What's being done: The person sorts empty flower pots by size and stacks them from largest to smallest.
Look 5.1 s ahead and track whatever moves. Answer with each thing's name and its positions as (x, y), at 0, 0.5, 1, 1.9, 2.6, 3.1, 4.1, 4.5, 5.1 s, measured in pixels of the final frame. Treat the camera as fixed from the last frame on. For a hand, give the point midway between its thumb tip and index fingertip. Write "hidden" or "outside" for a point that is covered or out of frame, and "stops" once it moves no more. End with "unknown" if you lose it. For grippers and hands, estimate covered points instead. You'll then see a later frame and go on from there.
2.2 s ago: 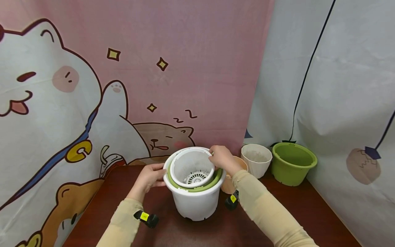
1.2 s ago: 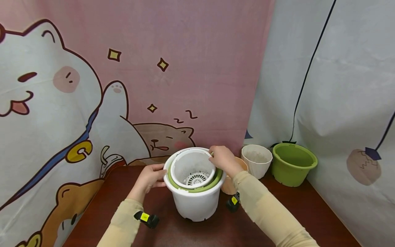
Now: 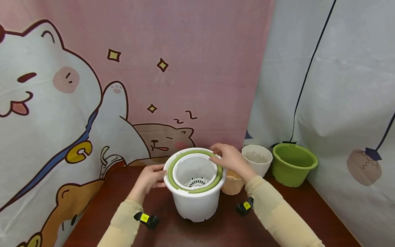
right hand: (214, 155) (220, 153) (232, 154) (256, 158) (272, 161) (281, 160) (289, 164) (288, 164) (291, 166)

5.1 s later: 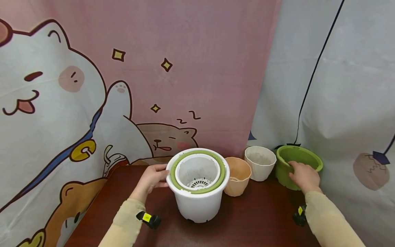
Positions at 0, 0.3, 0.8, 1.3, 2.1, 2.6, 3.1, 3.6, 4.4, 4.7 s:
small green flower pot: (297, 167) (298, 168) (299, 171) (300, 174) (305, 170) (302, 162) (295, 154) (283, 148) (260, 144) (253, 142)
right hand: (295, 169) (297, 170) (300, 173) (307, 172) (318, 168) (316, 161) (312, 154) (301, 149) (277, 148) (271, 147)

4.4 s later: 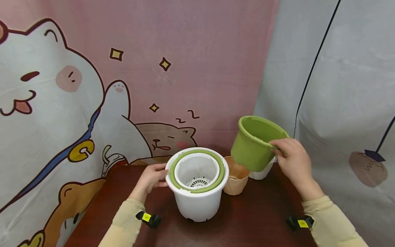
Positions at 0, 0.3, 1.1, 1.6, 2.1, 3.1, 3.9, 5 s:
small green flower pot: (259, 143) (252, 141) (227, 139) (211, 143) (202, 149) (197, 160) (196, 163) (196, 166)
right hand: (276, 147) (270, 146) (245, 144) (228, 148) (221, 152) (213, 167) (212, 172) (211, 179)

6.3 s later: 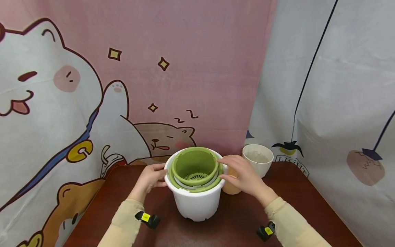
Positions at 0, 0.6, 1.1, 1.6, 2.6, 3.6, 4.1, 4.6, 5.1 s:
right hand: (223, 170) (236, 170) (242, 173) (240, 176) (237, 180) (239, 181) (242, 183) (246, 183) (249, 183)

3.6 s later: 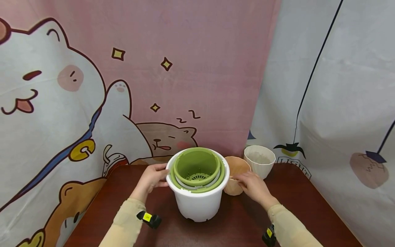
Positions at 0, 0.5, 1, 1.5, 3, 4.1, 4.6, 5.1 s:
peach flower pot: (236, 176) (238, 175) (241, 176) (243, 178) (250, 157) (245, 139) (236, 135) (225, 135)
right hand: (241, 182) (244, 184) (248, 184) (251, 184) (263, 165) (261, 149) (252, 146) (243, 146)

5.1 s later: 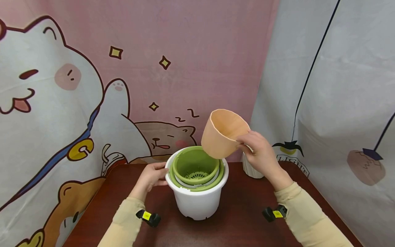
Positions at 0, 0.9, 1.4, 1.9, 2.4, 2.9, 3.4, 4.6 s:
peach flower pot: (224, 134) (205, 142) (202, 151) (199, 156) (197, 159) (196, 161) stops
right hand: (241, 145) (222, 153) (217, 161) (213, 165) (210, 169) (208, 171) (207, 172) (206, 173)

